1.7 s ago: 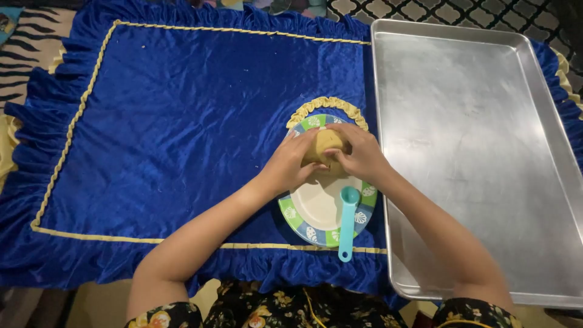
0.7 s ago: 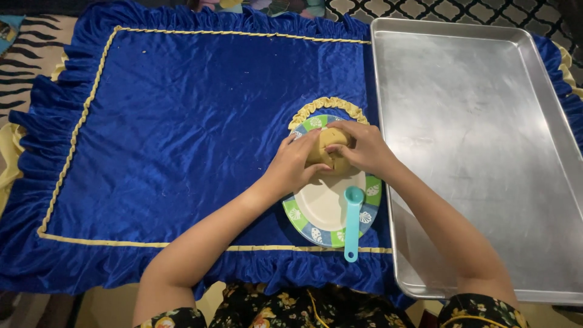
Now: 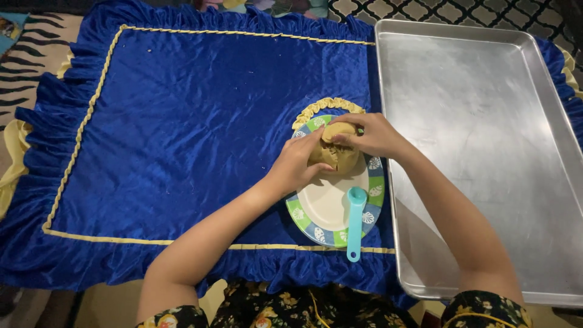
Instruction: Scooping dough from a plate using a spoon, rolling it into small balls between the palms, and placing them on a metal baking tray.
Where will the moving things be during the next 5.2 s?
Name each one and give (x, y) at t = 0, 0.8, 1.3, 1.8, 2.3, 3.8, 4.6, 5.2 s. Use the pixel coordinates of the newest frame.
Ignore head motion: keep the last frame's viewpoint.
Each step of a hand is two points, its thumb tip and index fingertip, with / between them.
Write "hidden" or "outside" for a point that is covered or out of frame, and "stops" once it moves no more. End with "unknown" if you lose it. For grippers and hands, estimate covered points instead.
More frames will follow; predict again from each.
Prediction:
turquoise measuring spoon: (355, 221) (355, 221) (358, 221) (354, 211) (354, 192) (305, 147) (272, 124) (301, 103)
small piece of yellow dough: (339, 133) (368, 115) (371, 115) (347, 129) (345, 133) hidden hidden hidden
large lump of yellow dough: (334, 156) (330, 153) (330, 153) (330, 153) (330, 153) (330, 153) (322, 156) (324, 152)
left hand: (332, 169)/(323, 125) (358, 223)/(373, 209) (368, 225)/(361, 211) (358, 221)/(362, 185) (349, 195)/(356, 155) (309, 142)/(305, 141) (285, 128)/(287, 124) (311, 108)/(318, 111)
right hand: (332, 136)/(330, 119) (385, 93)/(362, 105) (358, 130)/(367, 101) (348, 138)/(346, 108) (343, 138)/(343, 117) (325, 156)/(322, 136) (325, 189)/(315, 137) (320, 176)/(317, 135)

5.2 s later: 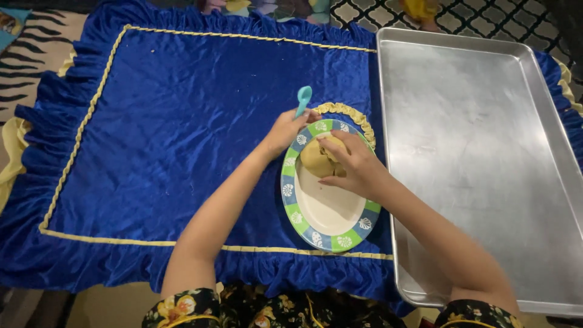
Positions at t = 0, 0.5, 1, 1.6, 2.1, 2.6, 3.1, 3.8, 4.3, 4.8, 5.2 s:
turquoise measuring spoon: (302, 108) (308, 113) (283, 99) (290, 126) (282, 152) (288, 159) (301, 169) (309, 176) (309, 176) (303, 172) (305, 170)
small piece of yellow dough: hidden hidden hidden (366, 129) (376, 179) (338, 193) (337, 203) (332, 204) (334, 205) (332, 206) (337, 203)
large lump of yellow dough: (323, 157) (324, 149) (323, 150) (330, 147) stops
left hand: (311, 112)/(319, 116) (319, 115)/(320, 128) (290, 102)/(300, 99) (300, 126)/(321, 120) (290, 149)/(303, 147) (298, 155)/(308, 155) (308, 169)/(312, 176) (320, 177)/(318, 188) (320, 176)/(318, 187) (313, 169)/(316, 176) (312, 169)/(312, 175)
right hand: (319, 180)/(317, 140) (321, 170)/(320, 132) (328, 150)/(322, 136) (378, 111)/(362, 113) (378, 168)/(369, 163) (352, 191)/(339, 181) (331, 213)/(329, 198) (336, 217)/(328, 188) (338, 218)/(329, 189) (327, 217)/(325, 199) (336, 212)/(331, 204)

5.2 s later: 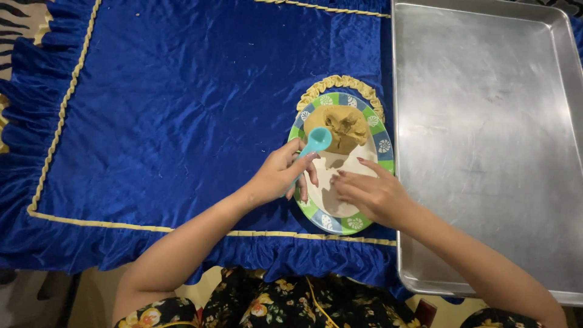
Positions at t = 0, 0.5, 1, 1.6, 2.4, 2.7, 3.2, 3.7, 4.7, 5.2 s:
turquoise measuring spoon: (308, 153) (311, 153) (311, 156) (314, 160) (314, 159) (312, 159) (310, 157) (314, 161) (316, 155) (318, 162)
small piece of yellow dough: (341, 188) (357, 182) (354, 179) (344, 187) (339, 190) (345, 182) (361, 167) (351, 177) (353, 169) (364, 168)
left hand: (316, 153)/(316, 159) (317, 153)/(320, 163) (317, 159)/(320, 172) (321, 161)/(320, 177) (323, 162)/(319, 176) (329, 160)/(320, 175) (321, 160)/(320, 159) (324, 170)/(326, 166) (339, 171)/(325, 158) (326, 167)/(325, 161)
right hand: (340, 197)/(335, 189) (350, 188)/(343, 174) (350, 181)/(343, 169) (341, 190)/(338, 180) (341, 190)/(340, 193) (343, 183)/(337, 171) (359, 174)/(356, 153) (356, 167)/(348, 163) (351, 169)/(348, 158) (360, 174)/(354, 159)

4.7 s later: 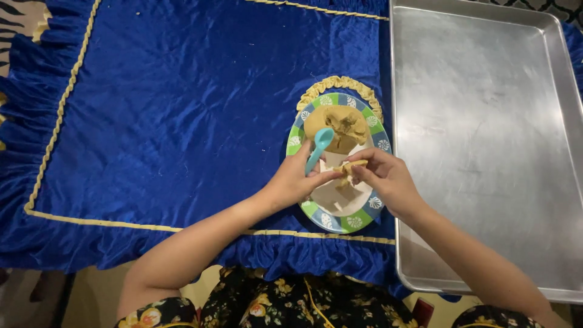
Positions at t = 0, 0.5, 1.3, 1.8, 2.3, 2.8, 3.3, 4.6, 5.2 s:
turquoise measuring spoon: (316, 154) (318, 160) (330, 184) (333, 188) (335, 187) (333, 187) (336, 187) (336, 193) (333, 188)
small piece of yellow dough: (353, 168) (363, 167) (352, 174) (353, 179) (354, 179) (351, 180) (355, 179) (357, 185) (353, 178)
left hand: (339, 170)/(325, 157) (326, 166)/(324, 160) (336, 190)/(340, 190) (331, 196)/(342, 195) (333, 193)/(341, 192) (333, 194)/(339, 190) (333, 195)/(342, 193) (335, 200)/(341, 203) (331, 193)/(340, 193)
right hand: (351, 168)/(348, 157) (359, 173)/(354, 158) (348, 181)/(347, 167) (349, 181)/(338, 169) (345, 192)/(337, 164) (349, 168)/(336, 171) (344, 180)/(337, 170) (343, 197)/(341, 182) (349, 189)/(342, 166)

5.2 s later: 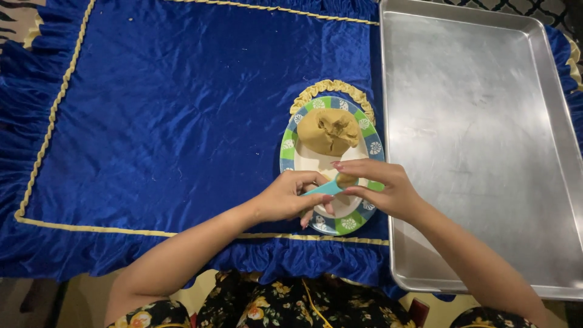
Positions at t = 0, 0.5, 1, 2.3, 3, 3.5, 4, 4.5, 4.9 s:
turquoise measuring spoon: (327, 190) (327, 191) (326, 189) hidden hidden (302, 176) stops
small piece of yellow dough: (346, 179) (347, 183) (345, 185) (340, 141) hidden hidden hidden hidden hidden
left hand: (326, 194)/(334, 195) (328, 198)/(333, 198) (327, 196)/(335, 196) (327, 77)/(378, 70) (330, 91)/(367, 78) (354, 108)/(380, 101) (356, 117)/(376, 101) (343, 113)/(376, 92) (338, 107)/(386, 87)
right hand: (343, 190)/(336, 168) (343, 190)/(338, 179) (340, 188)/(337, 181) (336, 146)/(339, 130) (331, 188)/(332, 112) (345, 164)/(344, 89) (347, 166)/(345, 95) (344, 184)/(336, 115) (340, 189)/(342, 113)

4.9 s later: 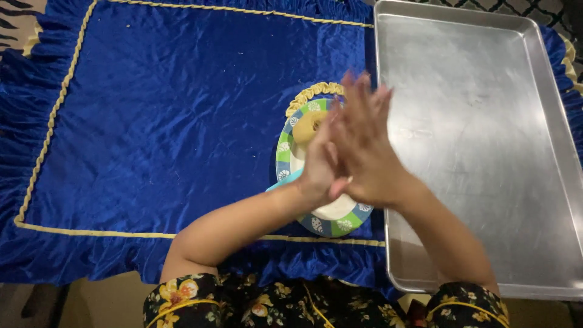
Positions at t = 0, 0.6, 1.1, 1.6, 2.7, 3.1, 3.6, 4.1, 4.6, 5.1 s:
left hand: (329, 108)/(377, 88) (360, 118)/(354, 104) (356, 127)/(381, 122) (327, 96)/(357, 66) (333, 102)/(378, 80) (332, 98)/(376, 76) (326, 97)/(361, 71) (351, 118)/(388, 89) (357, 130)/(370, 100) (318, 125)/(367, 89)
right hand: (332, 190)/(332, 115) (322, 208)/(297, 141) (345, 182)/(342, 104) (325, 226)/(324, 140) (327, 204)/(331, 124) (322, 204)/(319, 109) (312, 241)/(286, 153) (321, 210)/(300, 140) (330, 183)/(329, 100) (320, 220)/(304, 133)

